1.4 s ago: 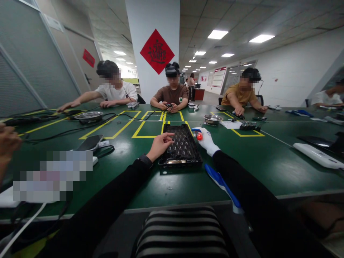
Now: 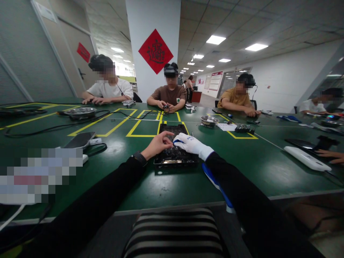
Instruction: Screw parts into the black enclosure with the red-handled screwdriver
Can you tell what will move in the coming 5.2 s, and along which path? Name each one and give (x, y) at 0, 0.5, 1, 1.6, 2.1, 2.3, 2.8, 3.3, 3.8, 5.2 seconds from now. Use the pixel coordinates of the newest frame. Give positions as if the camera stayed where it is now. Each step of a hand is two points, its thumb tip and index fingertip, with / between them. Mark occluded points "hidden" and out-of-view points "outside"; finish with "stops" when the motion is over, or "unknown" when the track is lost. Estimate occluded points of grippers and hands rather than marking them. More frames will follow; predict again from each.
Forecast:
red-handled screwdriver: hidden (193, 137) (193, 137) (193, 137) (193, 137) (193, 137) (193, 137) (193, 137) (193, 137) (205, 119)
left hand: (174, 147)/(174, 136) (174, 149)/(175, 140) (175, 150)/(176, 140) (175, 148)/(173, 146) (175, 149)/(173, 146) (174, 147)/(173, 145) (175, 145)/(173, 144) (175, 143)/(172, 143) (174, 142)/(172, 143) (165, 136)/(166, 139)
right hand: (177, 144)/(174, 143) (178, 146)/(174, 145) (178, 147)/(175, 142) (178, 145)/(174, 139) (179, 146)/(174, 141) (180, 151)/(175, 148) (179, 155)/(178, 155) (178, 155)/(176, 152) (177, 154)/(175, 149) (203, 121)/(204, 116)

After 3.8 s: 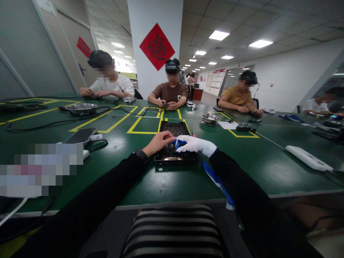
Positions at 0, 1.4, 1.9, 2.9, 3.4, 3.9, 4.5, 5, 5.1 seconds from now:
red-handled screwdriver: (195, 135) (207, 117) (189, 133) (190, 131) (195, 130) (195, 133) (195, 137) stops
left hand: (175, 139)/(173, 140) (166, 133)/(167, 137) (166, 134)/(166, 137) (168, 135)/(168, 137) (173, 143)/(174, 142) stops
right hand: (178, 151)/(176, 146) (205, 119)/(206, 113) (191, 125)/(190, 128) (192, 125)/(191, 127) (199, 124)/(198, 126) unknown

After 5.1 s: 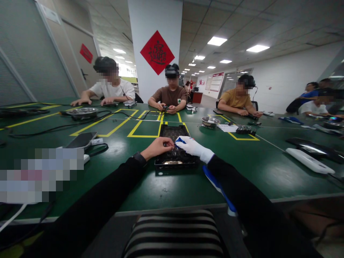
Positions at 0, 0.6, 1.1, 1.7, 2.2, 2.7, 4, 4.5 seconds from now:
left hand: (174, 148)/(175, 148) (175, 146)/(174, 147) (175, 148)/(174, 149) (175, 144)/(174, 151) (174, 142)/(174, 150) (175, 142)/(174, 150) (175, 142)/(174, 150) (175, 139)/(175, 142)
right hand: (178, 143)/(178, 146) (178, 143)/(177, 144) (179, 147)/(177, 146) (180, 153)/(179, 154) (178, 156)/(178, 155) (177, 156)/(178, 154) (183, 135)/(184, 139) (198, 142)/(192, 141)

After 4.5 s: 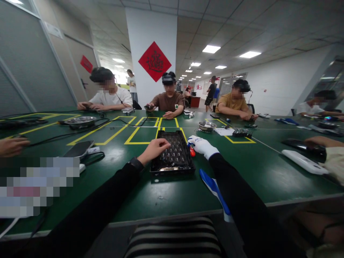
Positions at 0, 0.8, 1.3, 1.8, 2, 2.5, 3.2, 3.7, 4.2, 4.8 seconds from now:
red-handled screwdriver: (192, 150) (186, 136) (181, 133) (179, 135) stops
left hand: (170, 146)/(170, 148) (174, 143)/(172, 150) (178, 151)/(177, 156) (178, 153)/(177, 157) stops
right hand: (193, 148)/(188, 146) (191, 126)/(186, 130) (182, 132)/(178, 131) (181, 134)/(176, 134) stops

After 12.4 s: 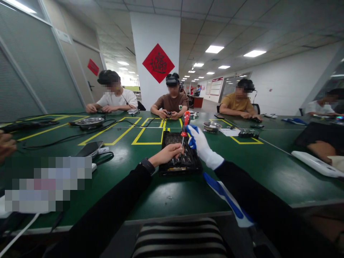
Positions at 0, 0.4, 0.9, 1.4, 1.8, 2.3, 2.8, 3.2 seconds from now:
right hand: (189, 127)/(186, 128) (189, 136)/(183, 135) (191, 137)/(185, 134) (190, 137)/(186, 136) (192, 134)/(184, 136) (191, 135)/(185, 135) stops

